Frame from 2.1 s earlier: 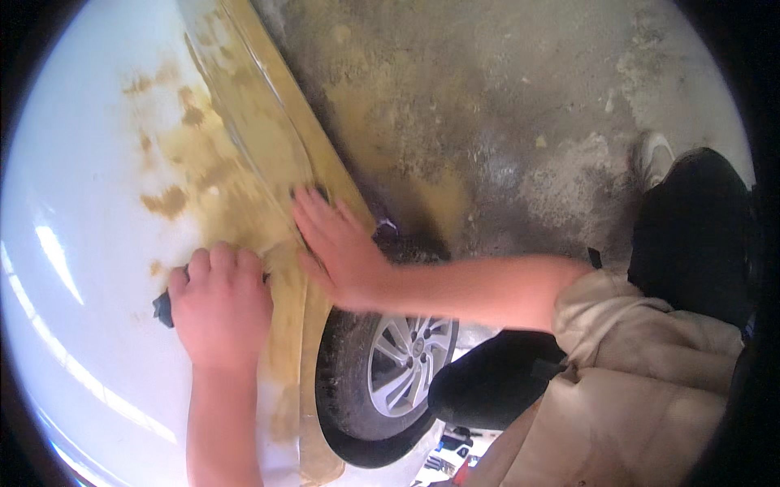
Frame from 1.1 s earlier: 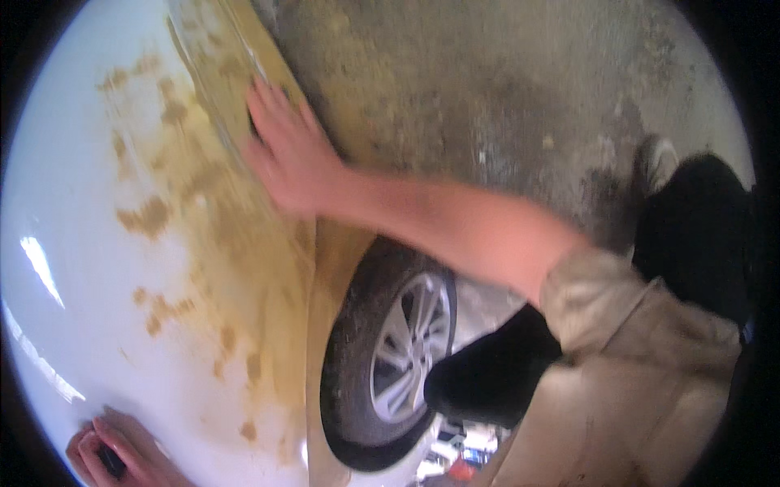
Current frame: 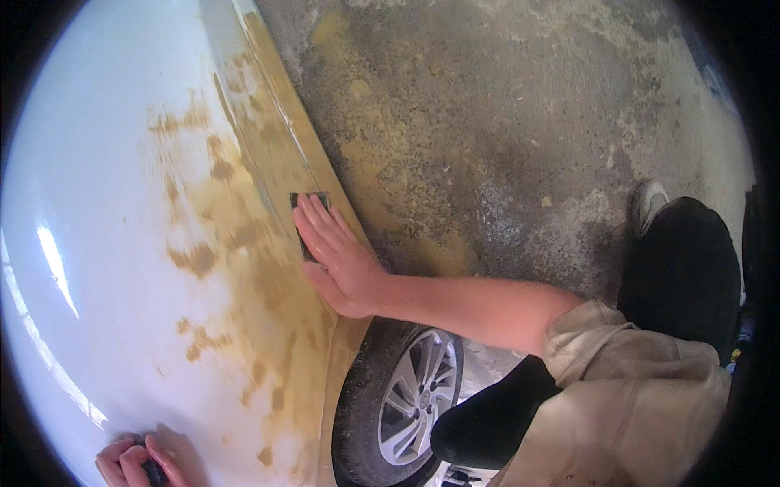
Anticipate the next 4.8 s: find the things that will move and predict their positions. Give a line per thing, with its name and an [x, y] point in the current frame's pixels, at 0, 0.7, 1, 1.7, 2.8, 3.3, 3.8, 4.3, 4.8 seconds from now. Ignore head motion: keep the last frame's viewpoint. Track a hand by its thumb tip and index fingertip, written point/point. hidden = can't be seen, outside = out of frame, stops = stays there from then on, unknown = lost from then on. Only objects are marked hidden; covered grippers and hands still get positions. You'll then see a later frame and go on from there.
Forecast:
folded dark sandpaper: [310, 217] [287, 192] [244, 98] [274, 443] [166, 417] [187, 452] [180, 437] [185, 429] [181, 417]
dark crumpled rag: [149, 465] [152, 469] [151, 468] [215, 431] hidden hidden hidden hidden [147, 441]
left hand: [148, 432]/[151, 452] [151, 432]/[152, 453] [144, 426]/[146, 445] [294, 446]/[243, 428] [173, 439]/[164, 427] [193, 460]/[169, 442] [187, 451]/[160, 431] [190, 441]/[172, 425] [192, 426]/[176, 416]
right hand: [294, 245]/[289, 189] [278, 232]/[272, 169] [230, 125]/[240, 83] [304, 452]/[314, 426] [358, 362]/[345, 290] [256, 182]/[285, 114] [196, 93]/[242, 37] [201, 124]/[237, 58] [241, 184]/[260, 104]

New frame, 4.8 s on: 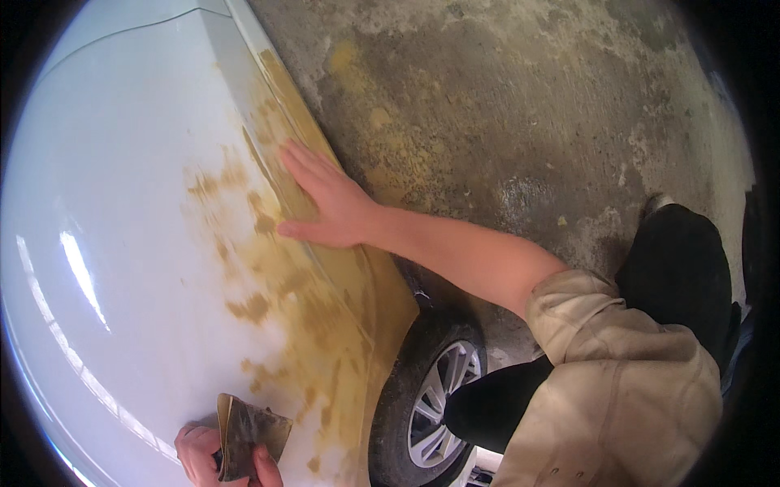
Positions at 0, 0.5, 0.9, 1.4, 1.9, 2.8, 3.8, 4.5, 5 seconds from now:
folded dark sandpaper: [250, 435] [261, 429] [277, 418] [299, 434] [317, 419] [360, 226] [323, 166] [317, 149] [300, 109]
dark crumpled rag: [219, 458] [230, 455] [241, 449] [264, 459] [273, 448] [223, 393] [231, 352] [239, 351] [233, 345]
left hand: [260, 442]/[244, 434] [269, 442]/[252, 438] [275, 438]/[260, 429] [300, 448]/[285, 440] [311, 438]/[297, 435] [246, 371]/[239, 382] [261, 331]/[251, 338] [265, 330]/[254, 340] [262, 324]/[253, 333]
right hand: [282, 226]/[291, 147] [282, 234]/[294, 156] [260, 194]/[279, 123] [339, 294]/[351, 231] [330, 363]/[301, 278] [358, 237]/[352, 217] [316, 181]/[321, 180] [314, 161]/[317, 166] [292, 126]/[304, 129]

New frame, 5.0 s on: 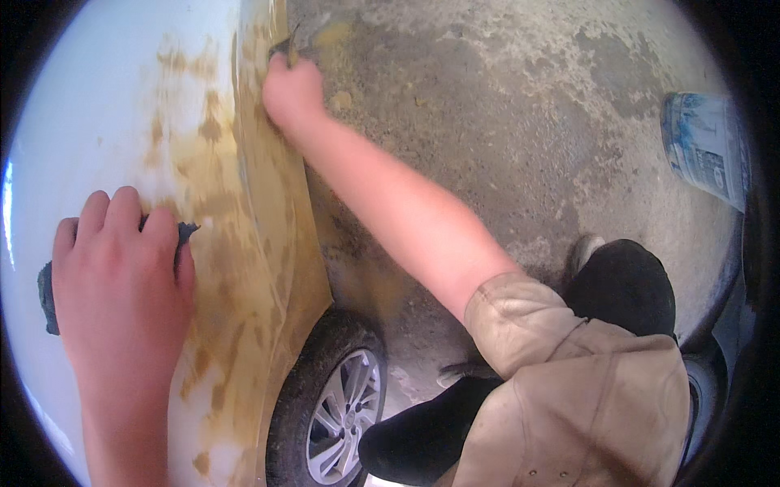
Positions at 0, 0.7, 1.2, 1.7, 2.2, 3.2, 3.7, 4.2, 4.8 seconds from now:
folded dark sandpaper: [286, 51] [270, 40] [294, 165] [318, 172] [305, 163] [280, 106] [261, 45] [273, 28] [273, 49]
dark crumpled rag: [122, 262] [121, 261] [121, 260] [122, 258] [123, 256] [122, 271] [130, 274] [131, 282] [131, 291]
left hand: [164, 248]/[150, 250] [162, 249]/[146, 250] [159, 242]/[146, 246] [160, 244]/[145, 245] [155, 243]/[143, 244] [164, 254]/[149, 253] [171, 271]/[154, 265] [160, 306]/[147, 288] [184, 290]/[167, 265]
right hand: [274, 61]/[278, 75] [259, 71]/[264, 73] [284, 170]/[287, 165] [289, 176]/[289, 187] [293, 166]/[295, 174] [273, 132]/[286, 136] [259, 86]/[270, 70] [262, 64]/[277, 60] [264, 57]/[272, 57]

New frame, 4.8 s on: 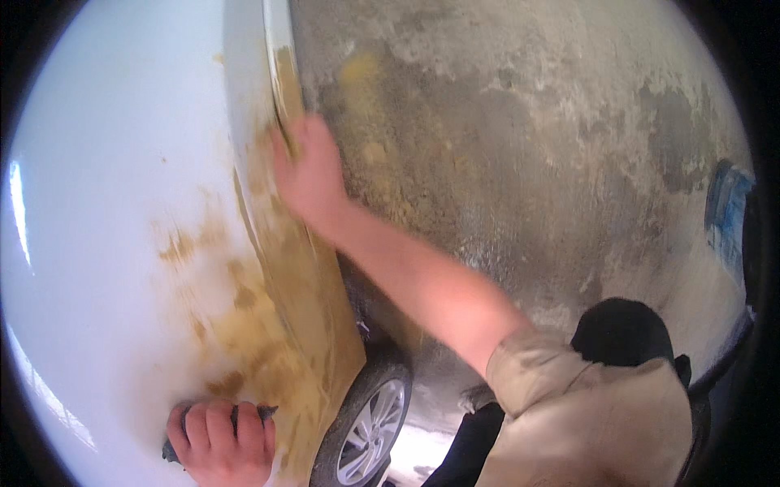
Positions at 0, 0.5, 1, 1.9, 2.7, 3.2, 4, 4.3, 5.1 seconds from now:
folded dark sandpaper: [286, 131] [295, 150] [320, 248] [325, 272] [370, 320] [335, 302] [309, 237] [332, 306] [348, 270]
dark crumpled rag: [219, 426] [213, 417] [218, 416] [220, 416] [220, 415] [219, 416] [217, 410] [219, 412] [232, 417]
left hand: [256, 417]/[240, 403] [255, 404]/[242, 399] [251, 405]/[232, 405] [246, 401]/[228, 401] [258, 404]/[246, 407] [261, 405]/[250, 409] [261, 395]/[251, 402] [257, 395]/[249, 401] [246, 409]/[249, 410]
right hand: [277, 146]/[287, 140] [280, 149]/[288, 145] [304, 241]/[309, 231] [319, 312]/[318, 271] [370, 333]/[344, 290] [328, 318]/[308, 284] [302, 257]/[291, 238] [328, 323]/[320, 293] [330, 291]/[337, 297]

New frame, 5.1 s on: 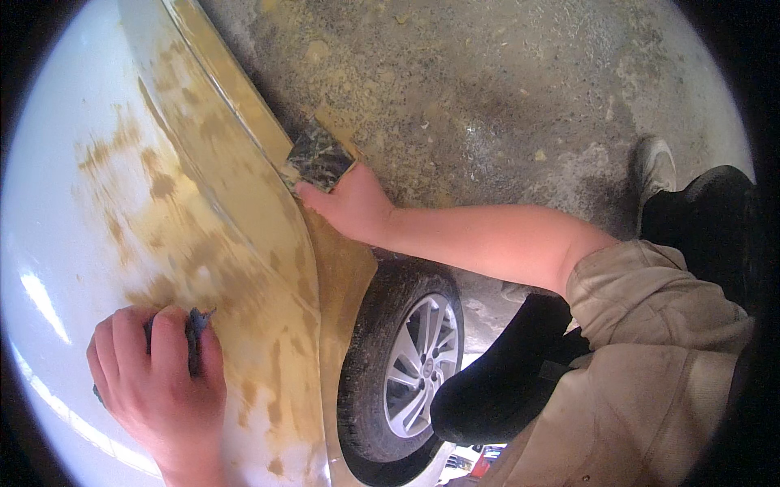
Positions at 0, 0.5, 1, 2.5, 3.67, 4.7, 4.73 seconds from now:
folded dark sandpaper: [317, 161] [314, 131] [306, 114] [302, 192] [316, 236] [286, 181] [272, 164]
dark crumpled rag: [165, 341] [164, 343] [165, 349] [180, 351] stops
left hand: [190, 335]/[175, 324] [192, 336]/[176, 324] [193, 334]/[176, 325] [208, 339]/[194, 333] stops
right hand: [302, 189]/[317, 197] [319, 158]/[312, 140] [339, 134]/[320, 110] [291, 178]/[296, 189] [311, 246]/[324, 253] [299, 216]/[294, 212] [290, 203]/[284, 199]

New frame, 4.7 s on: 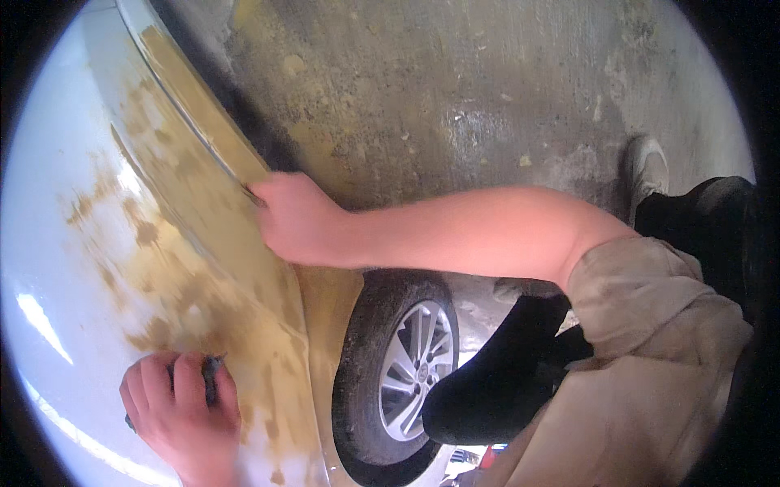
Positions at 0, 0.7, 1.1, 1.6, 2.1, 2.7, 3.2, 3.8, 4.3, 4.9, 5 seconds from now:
folded dark sandpaper: [251, 194] [272, 225] [220, 168] [186, 112] [185, 95] [164, 78] [176, 87] [177, 96] [155, 69] [188, 106] [202, 129]
dark crumpled rag: [183, 384] [136, 418] [131, 414] [181, 387] hidden hidden [144, 412] [186, 384] [186, 381] hidden hidden
left hand: [203, 368]/[190, 363] [211, 371]/[195, 367] [214, 372]/[196, 369] [217, 364]/[201, 362] [224, 364]/[206, 362] [222, 366]/[205, 365] [228, 369]/[197, 345] [229, 367]/[204, 363] [229, 367]/[204, 357] stops
right hand: [271, 231]/[266, 227] [267, 222]/[253, 212] [236, 183]/[218, 165] [191, 124]/[203, 127] [185, 110]/[200, 110] [169, 89]/[181, 92] [171, 91]/[180, 93] [168, 97]/[177, 97] [166, 86]/[178, 92] [181, 108]/[186, 107] [185, 117]/[189, 116]

